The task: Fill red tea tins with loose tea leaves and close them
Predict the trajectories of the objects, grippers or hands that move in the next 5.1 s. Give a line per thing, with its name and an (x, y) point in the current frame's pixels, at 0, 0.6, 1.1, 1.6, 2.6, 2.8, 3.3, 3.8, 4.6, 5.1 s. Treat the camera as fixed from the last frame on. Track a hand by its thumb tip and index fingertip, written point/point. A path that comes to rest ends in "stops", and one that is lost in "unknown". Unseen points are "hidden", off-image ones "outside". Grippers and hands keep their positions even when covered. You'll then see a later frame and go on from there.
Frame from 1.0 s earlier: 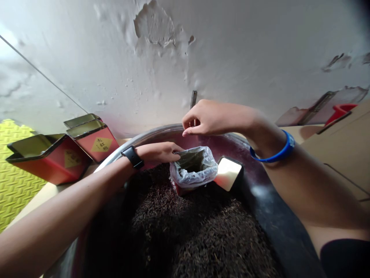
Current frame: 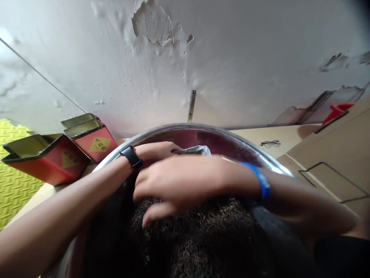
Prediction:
red tea tin with plastic liner: (194, 152) (193, 170) stops
handful of dark tea leaves: hidden hidden (156, 226) (185, 126) (190, 113) (191, 112) (192, 112) (194, 111) (195, 109) (192, 112)
right hand: (154, 224)/(152, 205) outside (157, 245)/(160, 233) (179, 141)/(176, 136) (183, 127)/(182, 121) (186, 125)/(184, 121) (183, 126)/(185, 123) (188, 121)/(184, 123) (181, 111)/(191, 120) (178, 119)/(187, 122)

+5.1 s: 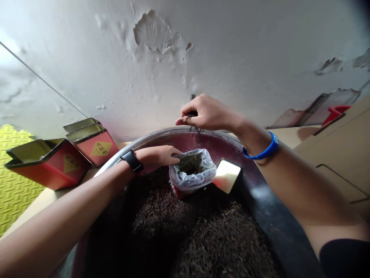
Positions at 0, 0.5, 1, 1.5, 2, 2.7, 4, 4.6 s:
red tea tin with plastic liner: (192, 174) (190, 166) (194, 179) (191, 173) (190, 176) (198, 193) (199, 182) (197, 182)
handful of dark tea leaves: hidden hidden hidden hidden hidden hidden (205, 277) (201, 244)
left hand: (178, 162)/(186, 164) (177, 161)/(184, 165) (182, 169)/(188, 169) (181, 165)/(186, 168) (181, 166)/(185, 171) (183, 181)/(204, 171) (182, 172)/(194, 168) (182, 172)/(191, 169)
right hand: (178, 123)/(186, 126) (181, 234)/(180, 231) (183, 255)/(186, 246) (184, 216)/(182, 212) (189, 205)/(199, 197) (203, 171)/(203, 183) outside/(198, 270) (202, 264)/(196, 246)

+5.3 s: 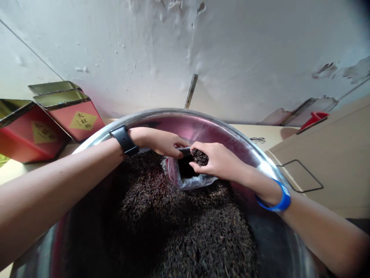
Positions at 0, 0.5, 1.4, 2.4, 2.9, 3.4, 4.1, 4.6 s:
right hand: (193, 164)/(190, 154) (190, 165)/(187, 153) (188, 166)/(187, 153) (189, 167)/(184, 157) (192, 165)/(184, 162) (189, 165)/(184, 160) (193, 164)/(186, 162) (188, 166)/(186, 167)

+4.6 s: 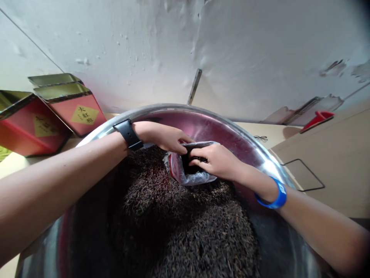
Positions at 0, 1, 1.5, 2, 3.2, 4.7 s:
red tea tin with plastic liner: (190, 167) (189, 163) (188, 154) hidden (189, 155) (187, 155)
left hand: (184, 154)/(196, 152) (184, 151)/(190, 151) (181, 145)/(186, 147) unknown
right hand: (192, 163)/(189, 164) (190, 161)/(198, 164) (188, 186)/(184, 183) (179, 201)/(177, 198) (175, 198)/(173, 201) (202, 140)/(196, 138)

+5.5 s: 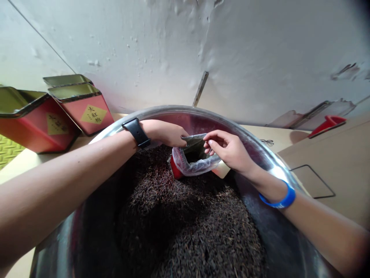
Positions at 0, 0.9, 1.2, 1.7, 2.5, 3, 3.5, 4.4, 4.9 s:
left hand: (185, 146)/(189, 148) (186, 146)/(188, 149) (186, 147)/(188, 149) (186, 146)/(189, 149) (190, 145)/(193, 146) (205, 137)/(209, 139) (204, 139)/(205, 139) (201, 140)/(202, 143) (199, 139)/(205, 136)
right hand: (208, 142)/(205, 141) (206, 143)/(201, 139) (206, 143)/(201, 143) (207, 143)/(204, 149) (208, 144)/(202, 147) (207, 144)/(202, 149) (205, 147)/(205, 153) (206, 147)/(207, 155) (200, 158)/(199, 158)

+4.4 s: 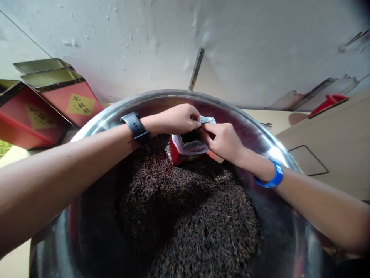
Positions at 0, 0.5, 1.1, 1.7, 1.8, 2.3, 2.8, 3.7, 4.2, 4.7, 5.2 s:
red tea tin with plastic liner: (190, 145) (189, 144) (192, 142) (193, 142) (193, 141) (191, 140) (199, 154) (198, 154) (197, 150) stops
handful of dark tea leaves: hidden hidden hidden (198, 233) (199, 232) (201, 162) (219, 121) (211, 129) (210, 130) (209, 133) (208, 134)
left hand: (198, 125)/(199, 128) (195, 123)/(202, 121) (187, 132)/(202, 118) (186, 131)/(201, 119) (186, 131)/(201, 119) (184, 129)/(190, 129) (191, 140)/(189, 141) (197, 136)/(198, 136) (200, 126)/(194, 134) (205, 134)/(201, 135) (201, 134)/(197, 138)
right hand: (202, 131)/(204, 140) (196, 142)/(195, 143) (184, 207)/(178, 179) (214, 262)/(187, 230) (213, 260)/(190, 233) (200, 185)/(188, 168) (205, 131)/(211, 128) (200, 137)/(203, 127) (201, 139)/(201, 128) (201, 141)/(200, 131) (203, 142)/(200, 131)

